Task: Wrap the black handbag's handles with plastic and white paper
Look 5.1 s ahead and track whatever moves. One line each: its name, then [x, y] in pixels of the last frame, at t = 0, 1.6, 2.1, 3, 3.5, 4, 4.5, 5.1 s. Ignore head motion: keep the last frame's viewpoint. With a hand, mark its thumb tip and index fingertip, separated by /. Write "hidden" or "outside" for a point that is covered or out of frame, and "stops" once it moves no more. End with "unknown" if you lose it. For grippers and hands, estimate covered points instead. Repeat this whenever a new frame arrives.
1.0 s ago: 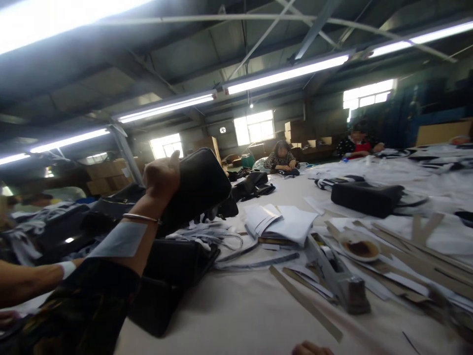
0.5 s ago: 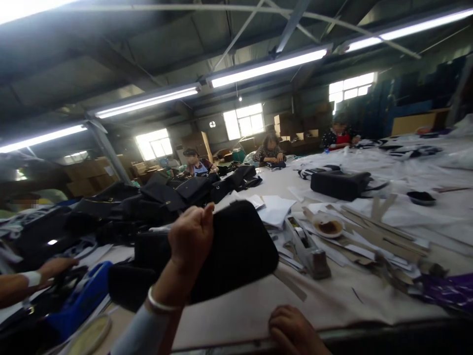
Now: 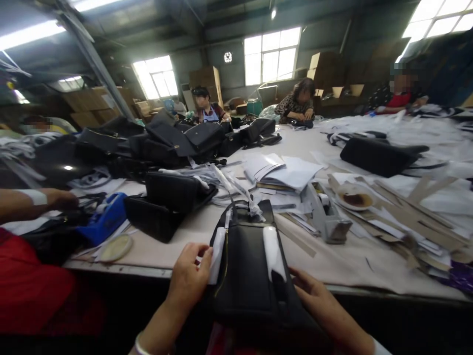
black handbag: [250, 271] [251, 258] [266, 285] [260, 292] [259, 289] [265, 293] [261, 283] [273, 260]
left hand: [213, 253]/[213, 258] [218, 248]/[222, 248] [229, 260]/[229, 264] [221, 234]/[225, 247] [227, 234]/[230, 247] [230, 235]/[234, 246] [228, 239]/[228, 244] [299, 331]/[298, 291]
right hand: [288, 281]/[277, 270] [278, 261]/[268, 244] [299, 261]/[294, 247] [276, 279]/[265, 258] [272, 237]/[259, 233] [282, 230]/[289, 235] [281, 214]/[282, 223] [286, 225]/[282, 226]

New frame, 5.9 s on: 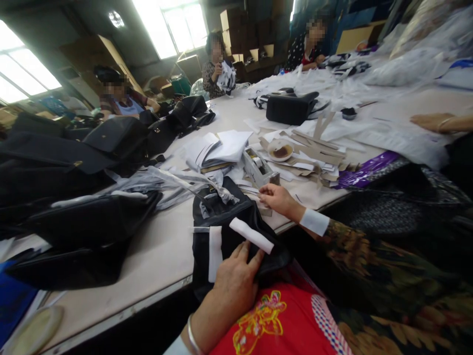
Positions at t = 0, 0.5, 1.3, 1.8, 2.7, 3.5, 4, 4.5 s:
black handbag: [233, 240] [232, 239] [232, 244] [229, 246] [236, 241] [239, 251] stops
left hand: [251, 281]/[264, 248] [259, 292]/[266, 254] [261, 301]/[263, 267] [252, 297]/[259, 264] [253, 272]/[259, 265] [253, 217]/[251, 217] [249, 216]/[248, 218] [249, 210]/[248, 208]
right hand: [259, 200]/[257, 197] [258, 222]/[257, 226] [260, 231]/[262, 229] [262, 230]/[265, 229] [274, 262]/[275, 257] [283, 241]/[291, 257] [265, 230]/[269, 234] [270, 227]/[271, 230]

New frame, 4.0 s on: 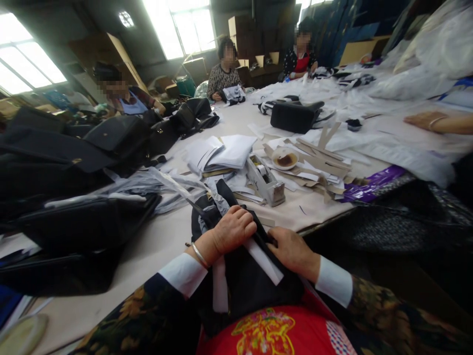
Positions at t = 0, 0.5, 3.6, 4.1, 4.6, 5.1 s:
plastic-wrapped bag strap: [179, 191] [179, 191] [188, 233] [192, 224] [196, 216] [186, 212]
left hand: [253, 228]/[251, 229] [252, 221]/[251, 218] [34, 229]/[96, 215] unknown
right hand: [268, 243]/[273, 248] [273, 239]/[274, 243] [185, 288]/[199, 279] unknown

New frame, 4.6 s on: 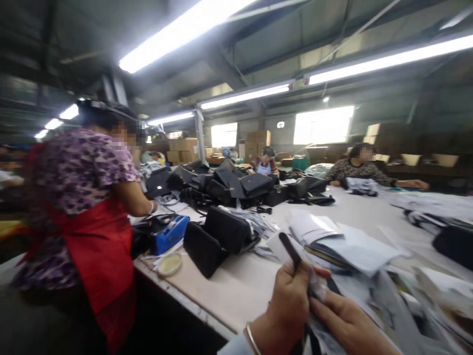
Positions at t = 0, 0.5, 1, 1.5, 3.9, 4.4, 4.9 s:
black handbag: [325, 325] [325, 325] [325, 325] [325, 325] [328, 343] [330, 315] [330, 315]
plastic-wrapped bag strap: [307, 281] [304, 271] [308, 270] [317, 274] [215, 208] [242, 206] [263, 217]
left hand: [305, 253]/[320, 270] [304, 251]/[323, 266] [321, 274]/[341, 291] [315, 271]/[321, 262] [213, 130]/[225, 139] [224, 103]/[239, 110] [250, 187]/[252, 190]
right hand: [309, 305]/[307, 322] [306, 280]/[314, 307] [313, 299]/[317, 315] [315, 287]/[325, 313] [324, 307]/[317, 301] outside/[261, 348] [305, 295]/[297, 296]

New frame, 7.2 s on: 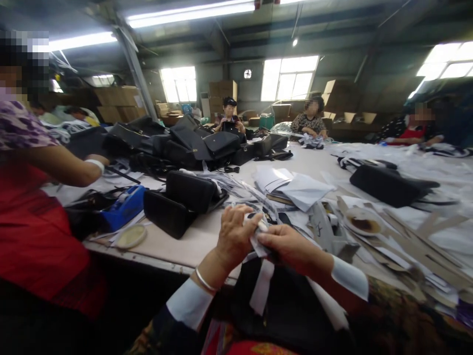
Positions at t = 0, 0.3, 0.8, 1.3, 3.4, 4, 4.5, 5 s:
plastic-wrapped bag strap: [259, 232] [274, 192] [288, 183] [260, 226] [219, 162] [255, 229] [258, 218] [258, 224]
left hand: [255, 228]/[259, 217] [255, 190]/[268, 205] [298, 174]/[299, 182] [253, 155]/[256, 154] [190, 154]/[200, 155] [253, 215]/[254, 220] [268, 235]/[274, 242] [268, 242]/[270, 249]
right hand: [259, 231]/[267, 246] [276, 197]/[280, 213] [277, 211]/[278, 219] [275, 316]/[284, 327] [271, 222]/[270, 223] [273, 270]/[276, 278] [263, 239]/[270, 253] [270, 252]/[268, 261]

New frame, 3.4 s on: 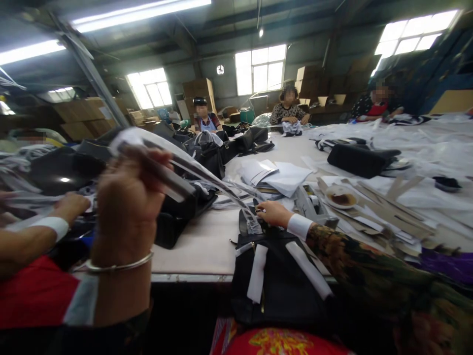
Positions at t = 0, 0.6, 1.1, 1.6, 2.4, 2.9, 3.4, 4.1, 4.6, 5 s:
plastic-wrapped bag strap: [188, 166] [240, 224] [240, 213] [243, 218] [242, 220] [239, 224] [244, 218] [244, 219] [244, 224] [246, 224]
left hand: [156, 163]/[167, 163] [236, 211]/[238, 216] [249, 228]/[257, 233] [252, 234]/[256, 241] [257, 246]/[261, 246] [248, 246]/[249, 254] [258, 253]/[263, 252] [254, 248]/[252, 258] [257, 259]/[260, 263] [251, 248]/[252, 257]
right hand: [258, 213]/[257, 214] [262, 259]/[266, 266] [247, 232]/[256, 244] [257, 243]/[258, 251] [255, 238]/[263, 250] [251, 250]/[261, 260] [250, 243]/[263, 251] [259, 265]/[258, 265] [250, 256]/[254, 261] [255, 261]/[254, 265]

